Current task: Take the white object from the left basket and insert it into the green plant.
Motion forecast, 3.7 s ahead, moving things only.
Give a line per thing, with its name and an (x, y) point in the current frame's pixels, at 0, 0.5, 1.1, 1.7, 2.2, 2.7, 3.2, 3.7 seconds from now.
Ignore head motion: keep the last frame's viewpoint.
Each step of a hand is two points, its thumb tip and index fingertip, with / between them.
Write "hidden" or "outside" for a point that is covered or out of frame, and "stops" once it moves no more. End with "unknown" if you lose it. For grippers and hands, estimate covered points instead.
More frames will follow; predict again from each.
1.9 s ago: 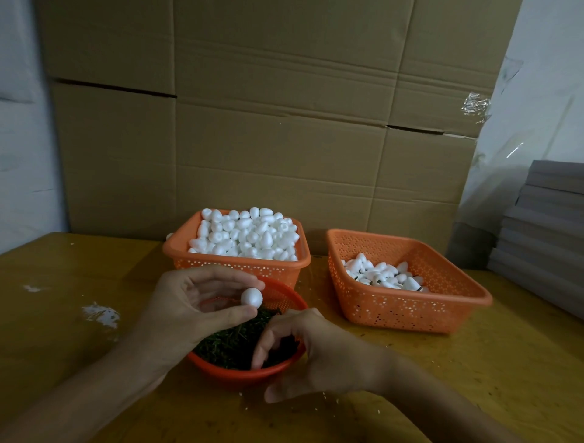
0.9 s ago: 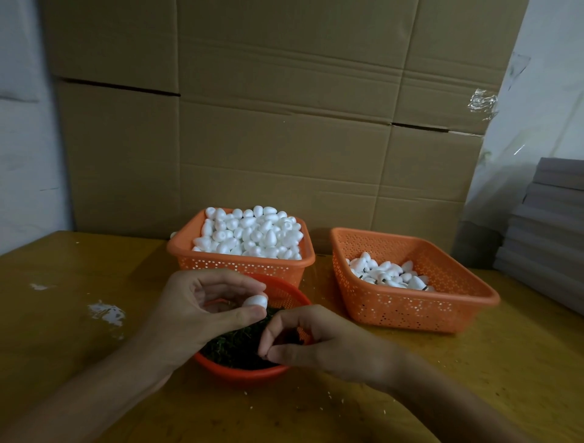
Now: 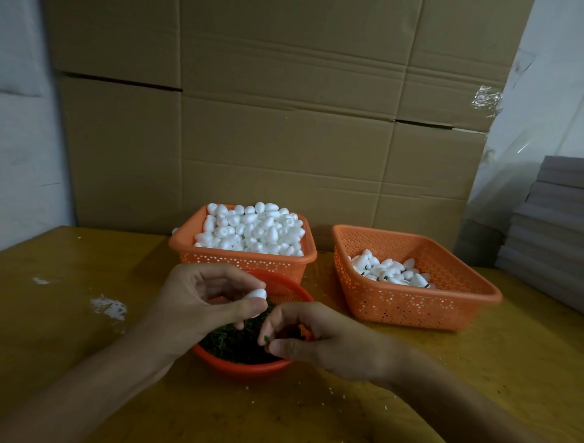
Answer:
white foam bud: (256, 295) (255, 294) (262, 306) (267, 321) (267, 315) (262, 322) (264, 327) (266, 327)
small green stem: (266, 342) (269, 331) (262, 330) (260, 340) (260, 333) hidden hidden hidden
left hand: (270, 304)/(262, 289) (261, 293)/(254, 280) (263, 305)/(268, 287) (272, 322)/(273, 305) (273, 318)/(276, 299) (277, 343)/(284, 304) (274, 343)/(283, 316) (279, 343)/(287, 316)
right hand: (273, 344)/(264, 339) (271, 334)/(269, 328) (272, 337)/(282, 314) (265, 340)/(293, 315) (263, 330)/(297, 315) stops

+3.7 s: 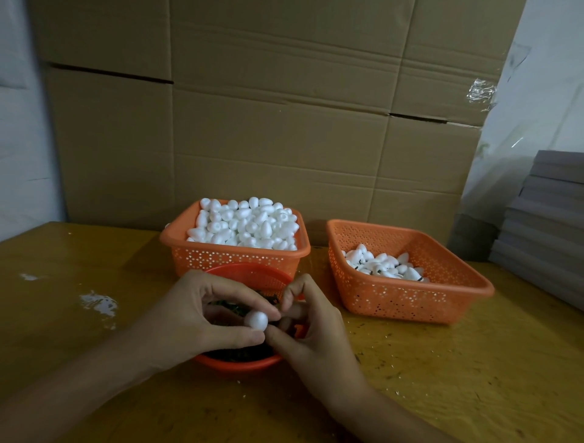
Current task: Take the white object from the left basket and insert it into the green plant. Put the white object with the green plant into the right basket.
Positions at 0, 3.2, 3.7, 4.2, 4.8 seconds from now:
white foam bud: hidden hidden (212, 211) (256, 262) (246, 275)
left hand: (269, 336)/(277, 310) (236, 235)/(224, 238) (231, 221)/(232, 214) (262, 280)/(263, 250) (251, 285)/(255, 248)
right hand: (257, 326)/(285, 313) (270, 318)/(276, 345) (270, 315)/(276, 345) (270, 320)/(273, 345) (274, 321)/(274, 334)

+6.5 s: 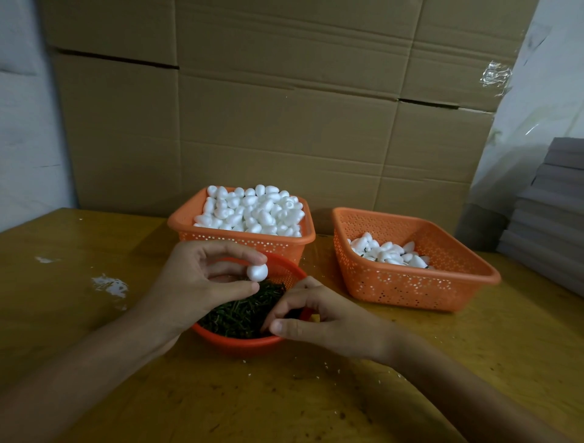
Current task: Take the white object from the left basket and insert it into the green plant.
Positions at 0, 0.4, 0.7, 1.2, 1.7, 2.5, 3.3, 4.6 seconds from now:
left hand: (259, 289)/(263, 262) (257, 293)/(265, 266) (259, 294)/(266, 268) (267, 299)/(269, 268) (271, 286)/(270, 263) (260, 266)/(263, 255) (255, 261)/(260, 245) (255, 273)/(261, 255)
right hand: (279, 326)/(272, 325) (277, 327)/(269, 326) (277, 327)/(270, 326) (279, 322)/(273, 324) (279, 323)/(279, 328) (289, 281)/(282, 282) (288, 289)/(282, 285) (297, 276)/(292, 273)

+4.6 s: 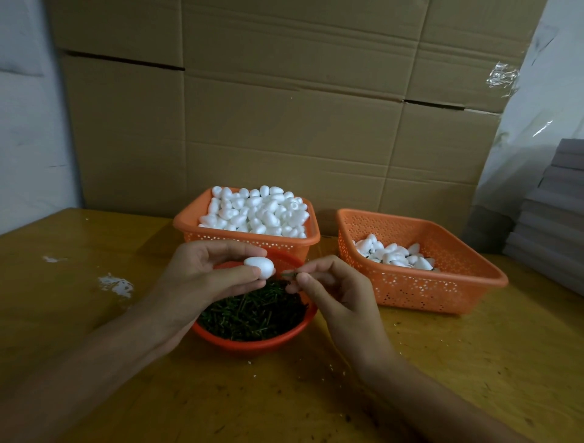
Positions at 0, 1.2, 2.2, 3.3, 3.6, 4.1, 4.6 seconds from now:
white foam bud: (260, 268) (273, 282) (286, 297) (284, 294) (280, 286) (284, 290) (315, 239)
small green stem: (286, 275) (287, 289) hidden hidden hidden hidden (330, 249)
left hand: (261, 275)/(267, 256) (272, 293)/(276, 269) (277, 309)/(294, 290) (280, 303)/(291, 285) (277, 297)/(280, 278) (280, 302)/(293, 279) (288, 302)/(297, 261)
right hand: (303, 277)/(298, 274) (289, 293)/(312, 278) (288, 300)/(300, 288) (285, 298)/(296, 282) (286, 300)/(301, 288) (288, 299)/(303, 289) (328, 260)/(340, 260)

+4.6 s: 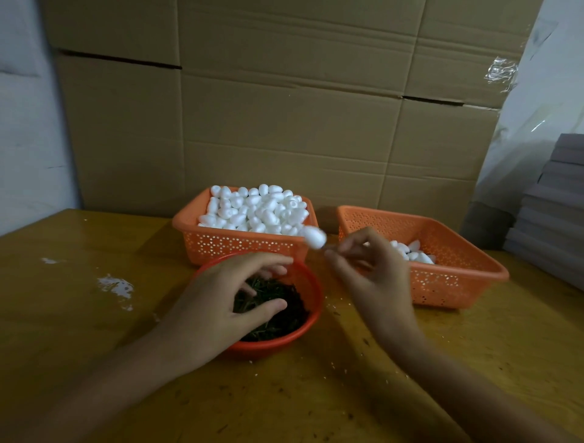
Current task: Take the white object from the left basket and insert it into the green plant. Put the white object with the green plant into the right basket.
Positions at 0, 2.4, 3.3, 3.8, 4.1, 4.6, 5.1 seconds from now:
white foam bud: (313, 237) (440, 265) stops
white foam bud: hidden hidden (277, 268) (258, 269) (260, 274) (255, 257) (257, 257)
small green stem: hidden hidden hidden hidden hidden (255, 302) (268, 294)
left hand: (287, 300)/(295, 259) (247, 235)/(255, 236) (288, 284)/(288, 249) (263, 286)/(263, 247) (270, 287)/(276, 267) (264, 265)/(260, 249) (262, 267)/(258, 244)
right hand: (327, 257)/(338, 257) (273, 307)/(270, 329) (258, 325)/(256, 330) (256, 330)/(251, 328) (251, 326)/(252, 336) (265, 310)/(264, 304) (271, 305)/(275, 299)

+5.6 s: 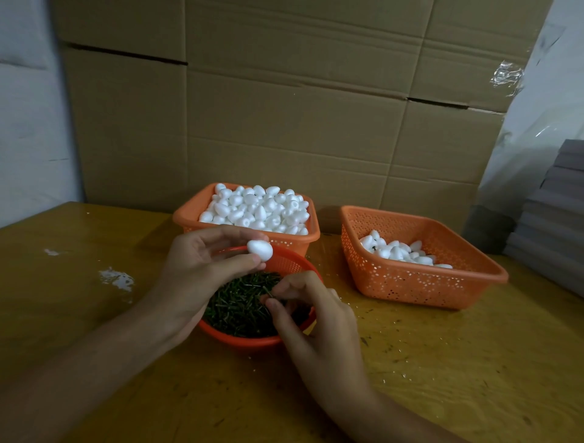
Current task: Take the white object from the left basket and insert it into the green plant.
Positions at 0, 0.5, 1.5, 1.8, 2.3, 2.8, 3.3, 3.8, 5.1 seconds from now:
white foam bud: (260, 249) (261, 254) (258, 258) (261, 261) (265, 264) (266, 256) (265, 254) (265, 254) (279, 276)
small green stem: (268, 294) (269, 293) (271, 293) (271, 294) (267, 292) (274, 287) (277, 282) (281, 281) (293, 282)
left hand: (260, 259)/(264, 238) (260, 268)/(262, 243) (260, 275)/(260, 237) (263, 278)/(266, 241) (271, 280)/(271, 242) (269, 265)/(267, 229) (264, 260)/(268, 239) (264, 256)/(266, 239) (275, 290)/(280, 264)
right hand: (269, 304)/(276, 299) (270, 304)/(279, 296) (270, 303)/(279, 295) (272, 304)/(280, 295) (269, 305)/(269, 288) (277, 297)/(276, 290) (281, 294)/(274, 277) (289, 290)/(289, 286) (298, 285)/(293, 288)

